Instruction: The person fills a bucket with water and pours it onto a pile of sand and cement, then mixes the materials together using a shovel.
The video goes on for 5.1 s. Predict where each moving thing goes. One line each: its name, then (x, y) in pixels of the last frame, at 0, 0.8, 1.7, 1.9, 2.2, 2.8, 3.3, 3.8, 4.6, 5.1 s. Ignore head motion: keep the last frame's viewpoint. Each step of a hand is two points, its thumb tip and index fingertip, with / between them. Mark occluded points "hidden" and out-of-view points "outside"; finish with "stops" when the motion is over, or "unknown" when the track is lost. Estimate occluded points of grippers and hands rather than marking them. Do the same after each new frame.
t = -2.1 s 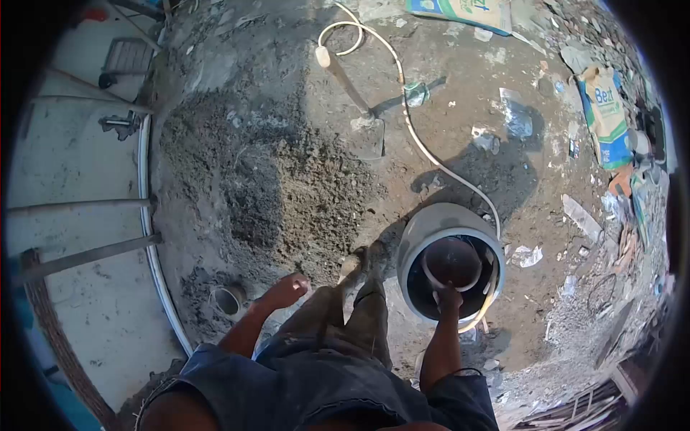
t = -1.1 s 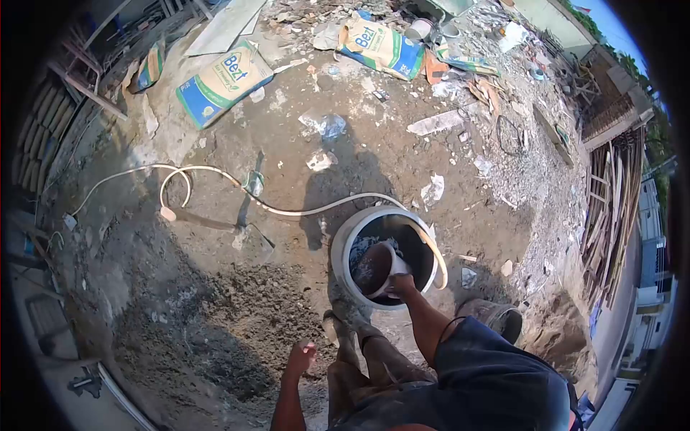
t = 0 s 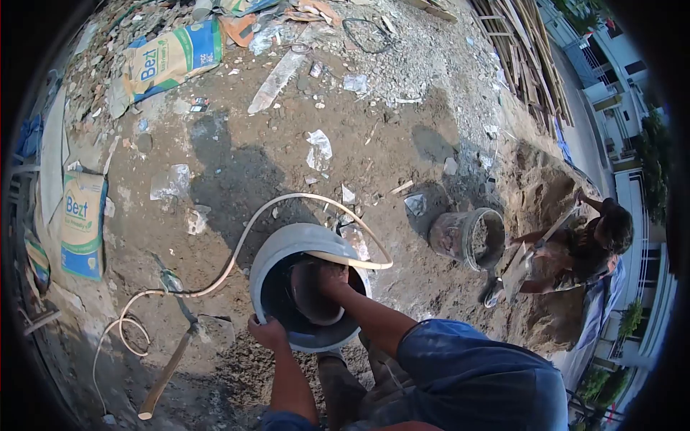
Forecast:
red plastic bucket with wire handle: (315, 293) (310, 291) (308, 301) (305, 303) (300, 303) (298, 288) (298, 296) (297, 294) (292, 333) (301, 357)
left hand: (266, 313)/(257, 314) (268, 317)/(252, 317) (268, 317)/(250, 319) (268, 317)/(251, 317) (266, 313)/(254, 315) (266, 314)/(255, 315) (270, 314)/(253, 314) (270, 313)/(253, 315) (296, 376)/(294, 375) (349, 404)/(351, 403)
right hand: (320, 277)/(323, 259) (302, 272)/(311, 267) (309, 281)/(311, 268) (300, 276)/(304, 265) (301, 275)/(300, 265) (298, 297)/(292, 290) (297, 282)/(295, 274) (297, 277)/(303, 269) (296, 313)/(306, 323) (302, 338)/(322, 351)

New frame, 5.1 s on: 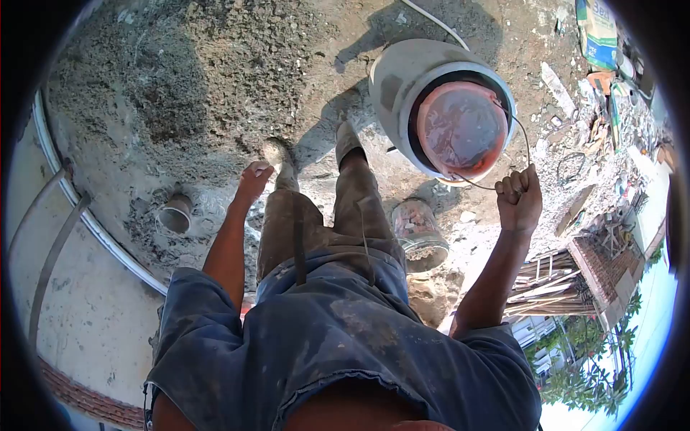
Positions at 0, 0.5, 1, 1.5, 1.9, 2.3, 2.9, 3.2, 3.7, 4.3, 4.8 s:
red plastic bucket with wire handle: (461, 129) (454, 159) (189, 172) (142, 205) (124, 225) (93, 228) (476, 151) (484, 128) (436, 103) (436, 100) (472, 111)
left hand: (271, 166)/(269, 166) (321, 164)/(331, 155) (214, 206)/(234, 193) (148, 222)/(150, 215) (127, 232)/(130, 234) (113, 226)/(113, 229) (407, 129)/(410, 125) (380, 129)/(383, 122) (281, 171)/(279, 168) (289, 174)/(289, 170) (286, 170)/(286, 166)
right hand: (531, 163)/(527, 186) (554, 217)/(545, 251) (170, 210)/(193, 217) (117, 211)/(125, 205) (106, 202)/(117, 200) (150, 145)/(154, 156) (537, 186)/(539, 186) (519, 169)/(520, 180) (448, 101)/(452, 105) (452, 100)/(448, 104) (506, 135)/(502, 144)

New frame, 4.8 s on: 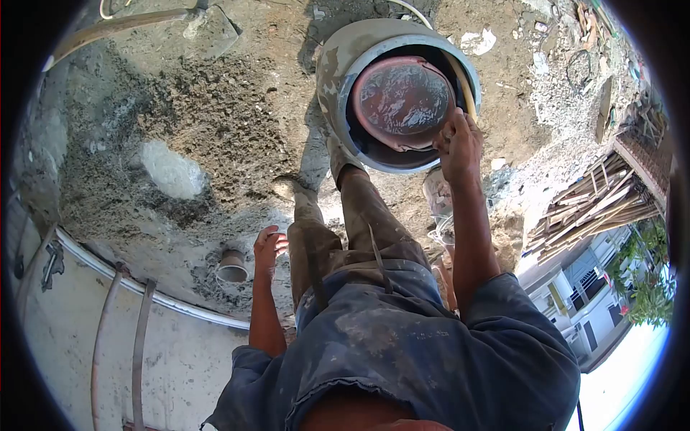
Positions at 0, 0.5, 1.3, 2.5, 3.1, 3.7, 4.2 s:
red plastic bucket with wire handle: (403, 102) (423, 132) (211, 218) (175, 262) (427, 134) (387, 117) (405, 126)
left hand: (276, 232)/(277, 225) (304, 196)/(313, 183) (218, 289)/(219, 282) (179, 306)/(179, 306) (316, 299)/(321, 270) outside (239, 321)/(233, 312)
right hand: (458, 107)/(456, 121) (496, 184)/(493, 217) (179, 309)/(184, 301) (166, 279)/(176, 280) (429, 225)/(433, 224) (406, 193)/(410, 184) (366, 261)/(367, 258)

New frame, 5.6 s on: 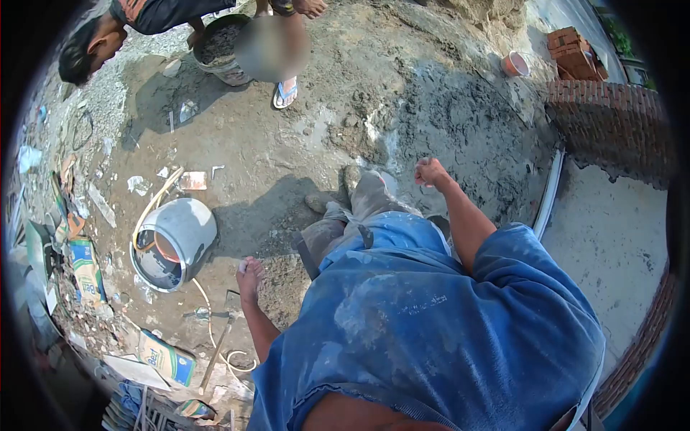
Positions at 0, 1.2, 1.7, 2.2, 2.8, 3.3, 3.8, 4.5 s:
shovel with wooden shaft and D-grip: hidden outside outside outside outside outside (381, 12) outside
left hand: (252, 260)/(253, 256) outside outside (466, 10)/(467, 19) (491, 41)/(491, 43) (492, 73)/(489, 73) (482, 20)/(476, 21) outside
right hand: (417, 164)/(416, 166) (454, 10)/(454, 14) outside outside outside outside (393, 17)/(393, 13) (442, 2)/outside

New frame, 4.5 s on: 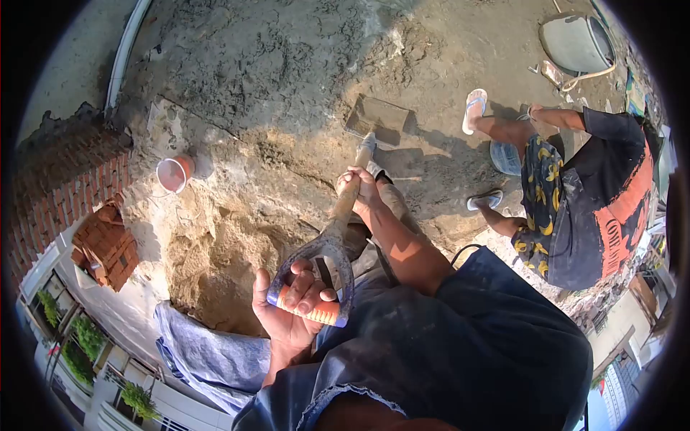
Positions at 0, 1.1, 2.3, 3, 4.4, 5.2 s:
shovel with wooden shaft and D-grip: (351, 192) (342, 149) (400, 26) (332, 185) (377, 134) (436, 85)
left hand: (264, 268)/(300, 267) (285, 233)/(301, 237) (337, 80)/(348, 76) (267, 293)/(285, 296) (289, 215)/(302, 227) (357, 110)/(366, 117)
right hand: (352, 165)/(353, 171) (336, 119)/(341, 121) outside (325, 159)/(331, 163) (384, 103)/(384, 113) (452, 58)/(454, 62)

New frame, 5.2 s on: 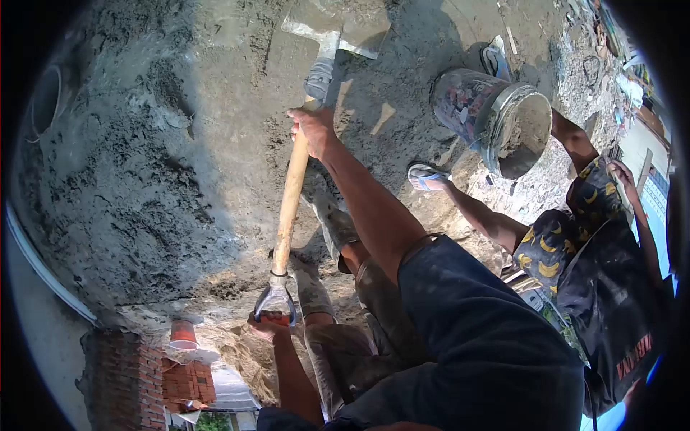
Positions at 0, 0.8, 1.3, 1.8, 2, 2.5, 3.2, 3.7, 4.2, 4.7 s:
shovel with wooden shaft and D-grip: (300, 156) (424, 267) (344, 296) (242, 236) (245, 125) (280, 249) (306, 187) (341, 19) (284, 188) (266, 323)
left hand: (250, 314)/(263, 316) (256, 331)/(267, 342) (209, 396)/(224, 407) (254, 419)/(270, 419) (247, 358)/(265, 362) (244, 429)/outside (263, 397)/(281, 404) (287, 285)/(306, 296) (291, 327)/(305, 336) (299, 385)/(311, 388)
right hand: (289, 110)/(296, 113) (468, 232)/(481, 234) (364, 266)/(361, 267) (224, 211)/(231, 212) (228, 88)/(233, 91) (265, 216)/(270, 219) (292, 147)/(300, 149) outside (254, 117)/(258, 118) (228, 289)/(239, 290)

